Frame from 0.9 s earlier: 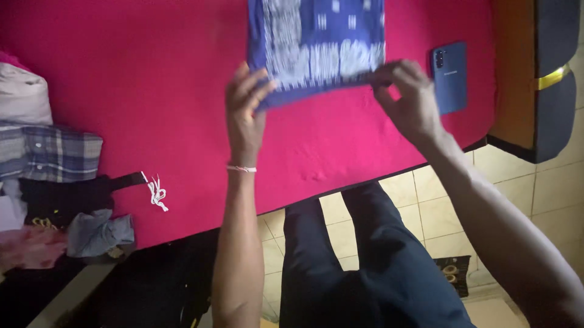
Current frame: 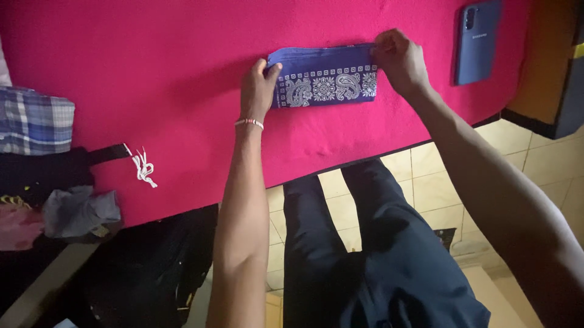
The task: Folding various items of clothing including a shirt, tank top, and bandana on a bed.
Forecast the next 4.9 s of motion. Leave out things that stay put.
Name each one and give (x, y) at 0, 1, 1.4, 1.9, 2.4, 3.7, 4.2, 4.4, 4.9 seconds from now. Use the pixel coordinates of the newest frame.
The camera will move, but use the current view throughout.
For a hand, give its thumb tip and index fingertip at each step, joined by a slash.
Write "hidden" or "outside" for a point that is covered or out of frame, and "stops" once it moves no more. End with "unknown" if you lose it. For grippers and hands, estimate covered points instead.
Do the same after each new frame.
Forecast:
blue paisley bandana: (323, 77) (321, 63) (391, 179) outside outside hidden hidden hidden hidden
left hand: (278, 64)/(269, 69) (280, 97)/(289, 71) (315, 158)/(313, 149) outside outside unknown
right hand: (374, 52)/(378, 43) (367, 91)/(359, 80) (470, 195)/(458, 188) outside outside unknown

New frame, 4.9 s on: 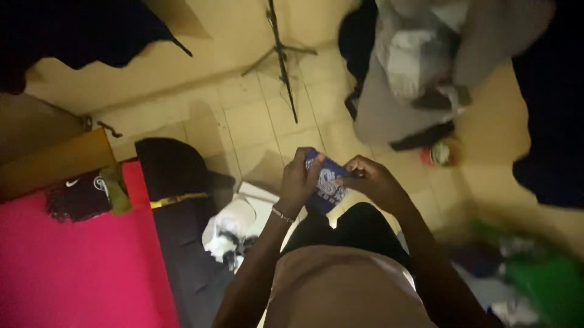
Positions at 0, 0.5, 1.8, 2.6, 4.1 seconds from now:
blue paisley bandana: (328, 183) (246, 41) outside outside outside
left hand: (317, 155)/(313, 153) (246, 77)/(247, 82) (19, 137)/(27, 143) (52, 181)/(59, 181) (116, 163)/(122, 169)
right hand: (339, 183)/(344, 176) (289, 80)/(286, 77) (33, 110)/(45, 117) (18, 178)/(24, 180) (72, 170)/(81, 179)

